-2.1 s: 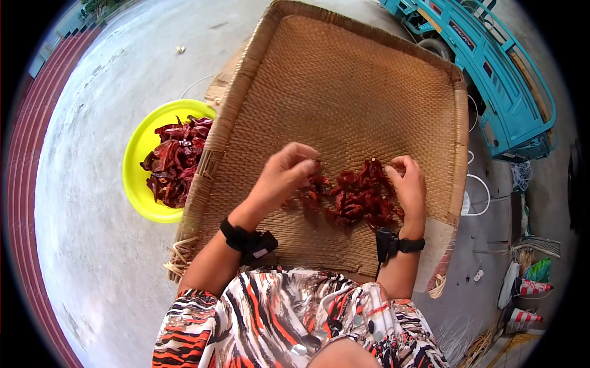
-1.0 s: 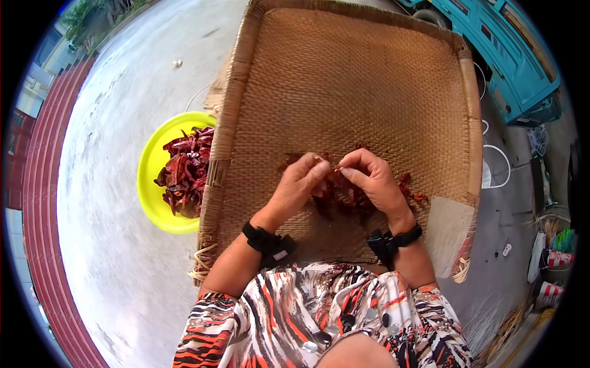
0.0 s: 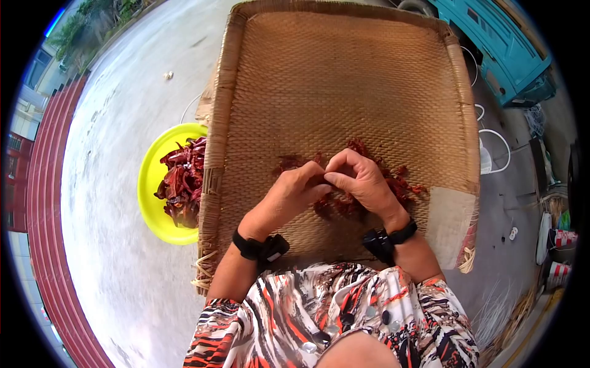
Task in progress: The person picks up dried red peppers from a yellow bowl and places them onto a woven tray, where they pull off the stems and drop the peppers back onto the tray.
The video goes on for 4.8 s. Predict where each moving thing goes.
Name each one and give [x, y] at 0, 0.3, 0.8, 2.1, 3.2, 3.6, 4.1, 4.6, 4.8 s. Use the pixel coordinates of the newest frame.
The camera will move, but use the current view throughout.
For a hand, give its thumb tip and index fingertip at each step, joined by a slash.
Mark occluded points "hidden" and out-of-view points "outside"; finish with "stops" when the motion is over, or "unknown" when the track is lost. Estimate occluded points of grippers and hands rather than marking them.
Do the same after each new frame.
dried red pepper: [325, 178] [278, 131] hidden hidden hidden hidden hidden hidden hidden
dried red pepper: hidden hidden hidden hidden hidden [325, 175] [199, 142] hidden hidden
dried red pepper: hidden hidden hidden hidden hidden hidden [350, 165] [340, 156] [323, 163]
left hand: [329, 187]/[326, 178] [270, 139]/[274, 146] [208, 138]/[220, 131] [272, 143]/[277, 137] [223, 137]/[220, 127] [321, 179]/[320, 175] [191, 140]/[194, 137] [305, 161]/[305, 149] [318, 175]/[316, 170]
right hand: [329, 177]/[329, 172] [363, 142]/[367, 133] [362, 147]/[363, 138] [345, 150]/[347, 144] [399, 163]/[398, 154] [329, 179]/[329, 173] [359, 169]/[353, 159] [343, 162]/[339, 150] [331, 170]/[328, 158]

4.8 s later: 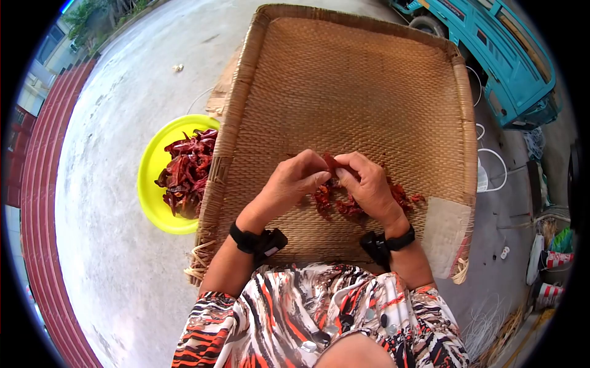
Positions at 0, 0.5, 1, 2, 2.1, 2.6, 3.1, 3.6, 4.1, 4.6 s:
dried red pepper: hidden [348, 152] [308, 153] hidden hidden hidden hidden hidden hidden hidden
dried red pepper: hidden hidden hidden hidden hidden [332, 160] [323, 174] [177, 129] hidden hidden
left hand: [325, 174]/[323, 170] [206, 128]/[228, 119] [297, 142]/[300, 146] [319, 165]/[320, 158] [320, 166]/[322, 163] [196, 133]/[176, 127] [318, 175]/[316, 166] [176, 132]/[180, 137] [177, 135]/[170, 130] [300, 172]/[303, 156]
right hand: [338, 171]/[336, 159] [349, 157]/[347, 152] [335, 171]/[335, 163] [331, 173]/[329, 164] [329, 173]/[327, 165] [340, 166]/[336, 160] [329, 175]/[326, 166] [336, 176]/[333, 167] [334, 179]/[331, 171] [333, 179]/[329, 173]

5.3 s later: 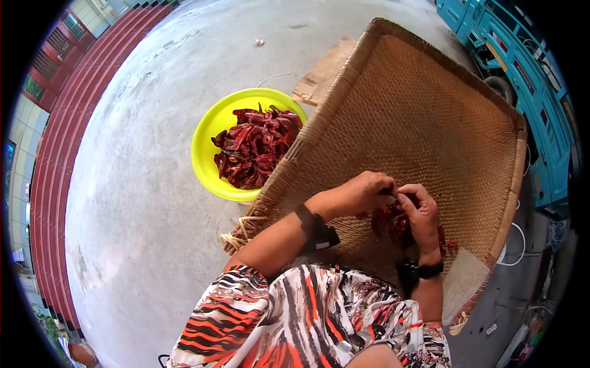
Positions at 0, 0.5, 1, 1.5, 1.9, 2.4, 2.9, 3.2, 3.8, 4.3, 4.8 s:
dried red pepper: [387, 191] [355, 118] hidden hidden hidden hidden hidden hidden hidden hidden hidden
dried red pepper: hidden hidden hidden hidden hidden hidden [366, 191] [370, 190] [342, 120] hidden hidden
left hand: [392, 202]/[392, 197] [350, 127]/[351, 124] [341, 113]/[345, 107] [267, 106]/[252, 96] [359, 180]/[363, 167] [361, 166]/[361, 164] [331, 121]/[324, 105] [362, 196]/[367, 181] [339, 130]/[337, 121] [369, 196]/[384, 192] [369, 199]/[380, 190]
right hand: [400, 196]/[400, 191] [420, 187]/[418, 179] [410, 194]/[407, 187] [407, 197]/[407, 189] [408, 197]/[407, 189] [407, 198]/[406, 190] [407, 197]/[406, 189] [407, 198]/[406, 190] [407, 198]/[406, 190] [396, 208]/[397, 196] [401, 204]/[403, 200]

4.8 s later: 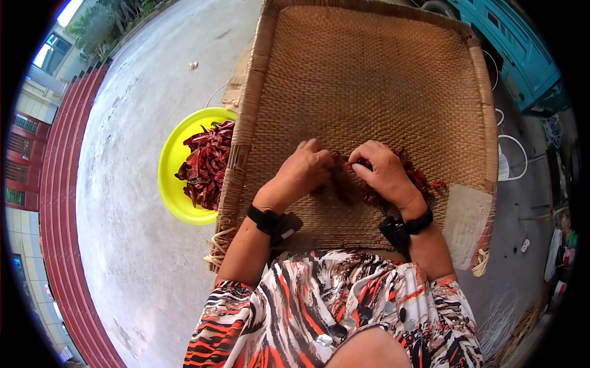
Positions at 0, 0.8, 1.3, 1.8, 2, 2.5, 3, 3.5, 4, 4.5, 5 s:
thin dried red pepper: [336, 158] [341, 157] [192, 118] hidden hidden hidden hidden hidden hidden hidden hidden
dried red pepper: hidden hidden hidden hidden hidden hidden hidden [326, 163] [256, 118] hidden hidden
dried red pepper: hidden hidden hidden hidden hidden hidden hidden [351, 154] [352, 147] [342, 158] [229, 125]
left hand: [323, 174]/[331, 161] [336, 155]/[337, 156] [189, 125]/[188, 126] [309, 190]/[316, 175] [313, 189]/[317, 180] [240, 124]/[221, 105] [325, 178]/[337, 168] [323, 169]/[326, 162] [248, 129]/[249, 123] [326, 168]/[326, 149] [225, 127]/[218, 128]
right hand: [357, 166]/[357, 161] [350, 160]/[350, 151] [366, 144]/[362, 137] [356, 158]/[352, 151] [356, 159]/[351, 152] [354, 165]/[351, 156] [354, 177]/[349, 168] [361, 158]/[357, 150] [361, 153]/[358, 142] [352, 162]/[349, 152] [395, 141]/[395, 134]

